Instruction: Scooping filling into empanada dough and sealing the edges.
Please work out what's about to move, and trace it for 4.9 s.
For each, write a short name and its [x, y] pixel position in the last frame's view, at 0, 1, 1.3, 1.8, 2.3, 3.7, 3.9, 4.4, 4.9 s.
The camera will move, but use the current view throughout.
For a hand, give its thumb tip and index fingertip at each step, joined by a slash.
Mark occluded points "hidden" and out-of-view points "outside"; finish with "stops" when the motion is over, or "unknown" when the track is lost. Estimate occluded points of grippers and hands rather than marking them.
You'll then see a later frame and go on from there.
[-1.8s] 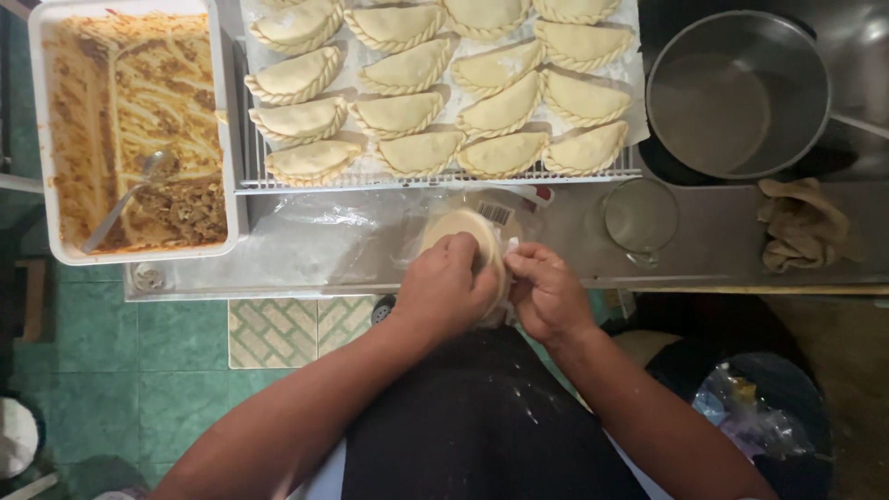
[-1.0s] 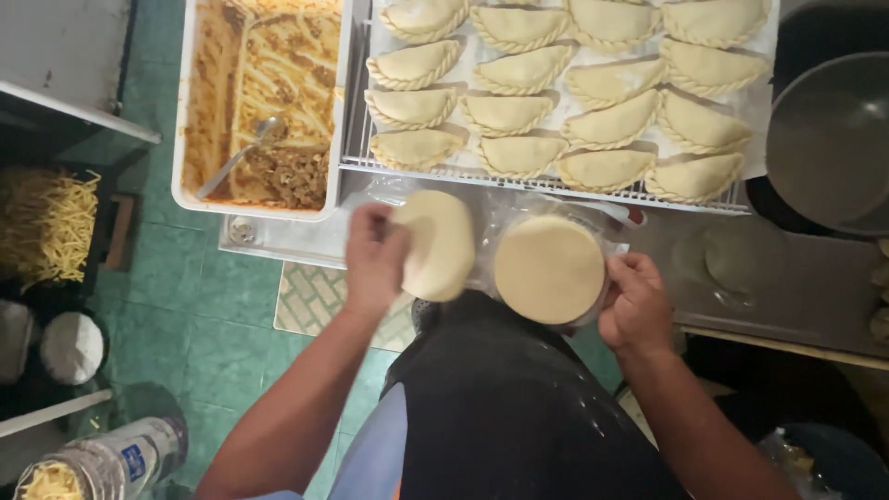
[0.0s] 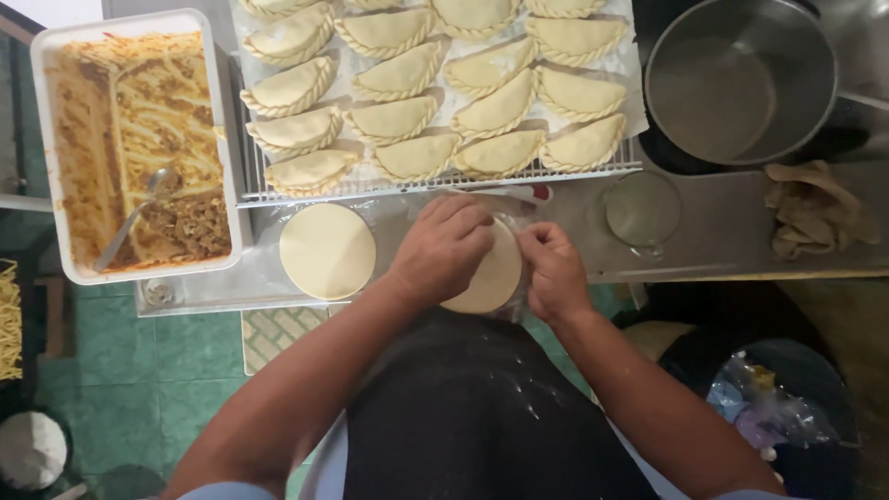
round dough disc: [489, 271] [489, 271] [489, 271] [489, 271] [489, 271] [451, 241] [442, 267] [335, 249] [331, 254]
clear plastic separator sheet: [483, 250] outside outside hidden hidden hidden hidden hidden hidden
clear plastic separator sheet: hidden hidden hidden hidden hidden hidden hidden [452, 256] [475, 209]
left hand: [499, 236]/[490, 237] outside outside outside [505, 235]/[501, 229] [458, 271]/[457, 256] [413, 262]/[422, 254] [337, 256]/[322, 228] [468, 187]/[470, 182]
right hand: [524, 231]/[528, 233] [547, 248]/[547, 248] [544, 251]/[543, 254] [547, 258]/[548, 255] [524, 225]/[524, 224] [489, 250]/[486, 252] [503, 232]/[500, 242] [490, 236]/[490, 242] [541, 196]/[531, 175]

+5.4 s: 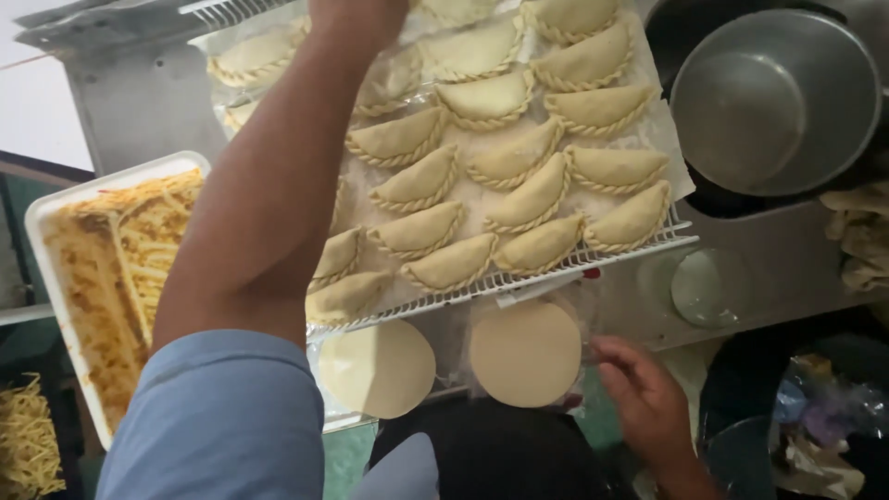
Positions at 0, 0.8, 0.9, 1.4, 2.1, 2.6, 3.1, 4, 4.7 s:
round dough disc: [525, 353] [525, 353] [525, 353] [525, 353] [516, 361] [498, 370] [388, 384] [390, 357] [390, 357]
left hand: [431, 18]/[424, 15] [519, 393]/[508, 383] [500, 381]/[484, 361] [503, 370]/[471, 331] [569, 408]/[531, 375] [514, 395]/[499, 394] [400, 384]/[383, 370] [523, 402]/[508, 395] [502, 398]/[504, 361]
right hand: [607, 376]/[600, 351] [563, 341]/[574, 310] [574, 330]/[580, 308] [564, 337]/[570, 308] [561, 376]/[567, 370] [565, 355]/[573, 353] [574, 345]/[572, 332] [556, 340]/[558, 320] [563, 327]/[560, 321]

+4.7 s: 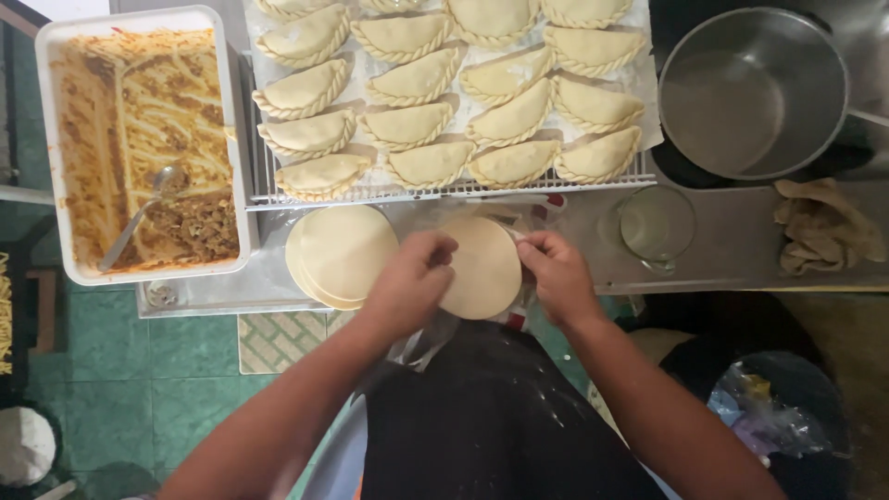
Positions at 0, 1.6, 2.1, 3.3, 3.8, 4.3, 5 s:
round dough disc: [476, 268] [476, 268] [476, 268] [476, 268] [464, 238] [459, 257] [442, 271]
clear plastic separator sheet: [422, 337] outside outside hidden hidden hidden hidden
left hand: [446, 273]/[455, 247] outside outside [452, 274]/[435, 232] [507, 285]/[479, 254] [462, 272]/[463, 257] [432, 277]/[432, 264]

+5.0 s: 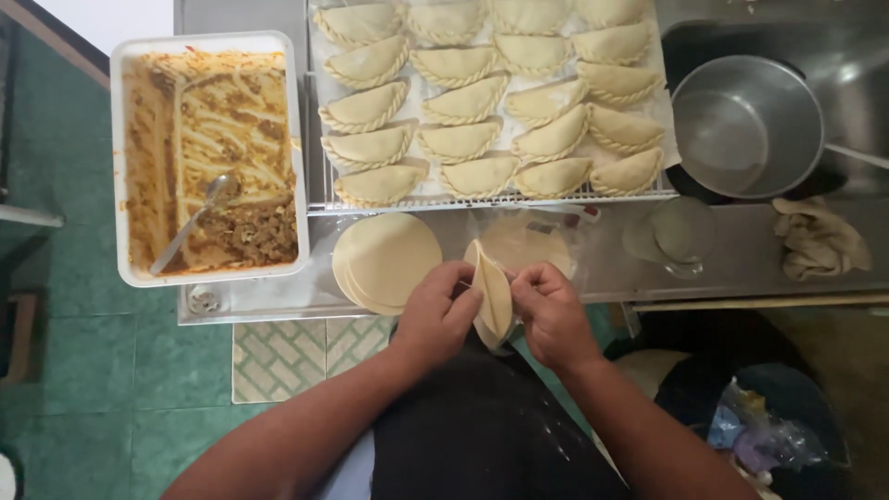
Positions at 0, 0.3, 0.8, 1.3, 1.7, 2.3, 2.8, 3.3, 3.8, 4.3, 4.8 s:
round dough disc: [485, 292] [461, 297] [392, 263] [406, 263] stops
round dough disc with a small tear: [500, 296] [497, 296] [544, 290] [549, 284] [557, 284] [520, 282] [529, 289] [531, 294] stops
clear plastic separator sheet: hidden hidden hidden hidden [545, 272] [509, 257] [415, 46] [425, 21] [379, 53] [384, 80] [398, 74]
left hand: [484, 294]/[481, 284] [448, 290]/[448, 288] [408, 286]/[393, 254] [560, 246]/[556, 240] [575, 258]/[569, 261] [530, 223]/[525, 210] [410, 13]/[401, 15] outside [352, 2]/[355, 8] [364, 44]/[360, 48] [377, 37]/[357, 2]
right hand: [511, 285]/[519, 289] [525, 286]/[534, 299] [592, 268]/[599, 272] [556, 271]/[564, 253] [560, 272]/[562, 257] [550, 266]/[555, 250] [566, 263]/[563, 261] [567, 267]/[565, 262] [569, 267]/[565, 264] [570, 265]/[565, 263] [581, 273]/[576, 268]

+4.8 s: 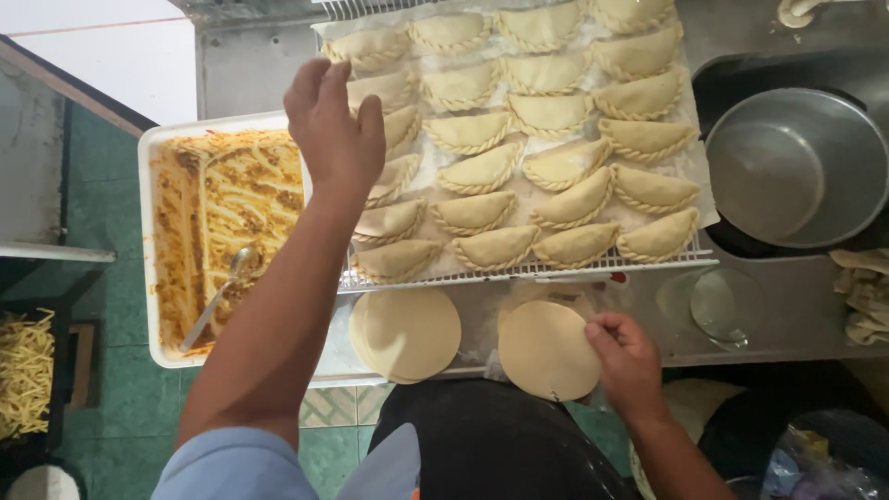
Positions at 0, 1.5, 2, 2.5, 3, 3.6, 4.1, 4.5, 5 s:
round dough disc with a small tear: [549, 350] [328, 294] [329, 296] [329, 298] [436, 327] [532, 367] [475, 346] [415, 322] [315, 338]
clear plastic separator sheet: hidden [559, 137] [525, 90] [538, 85] hidden hidden hidden hidden hidden
left hand: [373, 105]/[351, 73] [296, 301]/[307, 279] [298, 309]/[311, 295] [302, 315]/[311, 292] [401, 309]/[417, 288] [489, 338]/[496, 318] [408, 387]/[424, 378] [353, 387]/[358, 377] [274, 353]/[277, 346]
right hand: [595, 331]/[591, 324] [541, 70]/[540, 71] [516, 55]/[520, 53] [523, 60]/[520, 7] [497, 284]/[483, 264] [606, 323]/[541, 321] [576, 331]/[503, 293] [523, 320]/[479, 280] [418, 376]/[324, 317]

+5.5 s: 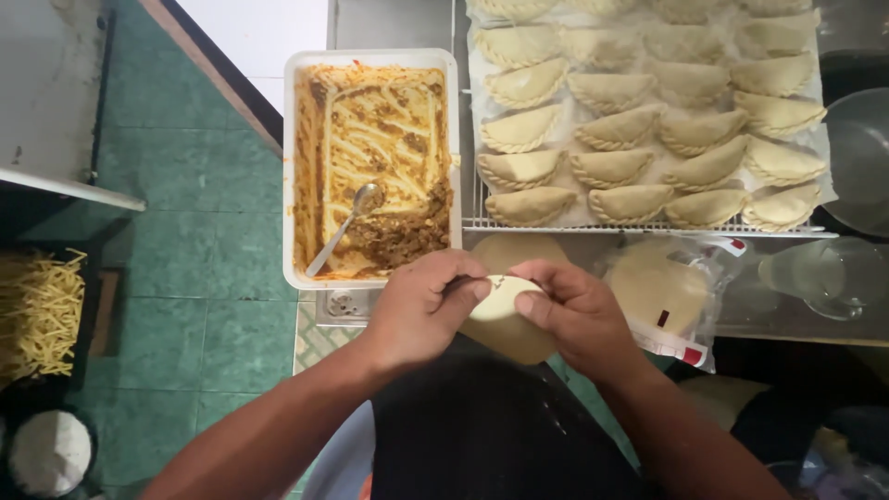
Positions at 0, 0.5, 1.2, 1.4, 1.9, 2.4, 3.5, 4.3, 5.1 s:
round dough disc with a small tear: [508, 317] [506, 300] [485, 289] [478, 283] [480, 286] [472, 292] [727, 417] outside outside
left hand: [484, 290]/[486, 281] [487, 298]/[485, 295] [471, 276]/[471, 280] [468, 281]/[467, 278] [463, 287]/[462, 286] [459, 287]/[467, 286] [755, 385]/[754, 384] outside/[845, 266] outside
right hand: [524, 302]/[517, 270] [511, 302]/[510, 289] [487, 284]/[480, 255] [485, 280]/[474, 253] [491, 278]/[479, 265] [483, 289]/[473, 274] [765, 369]/[655, 312] outside outside

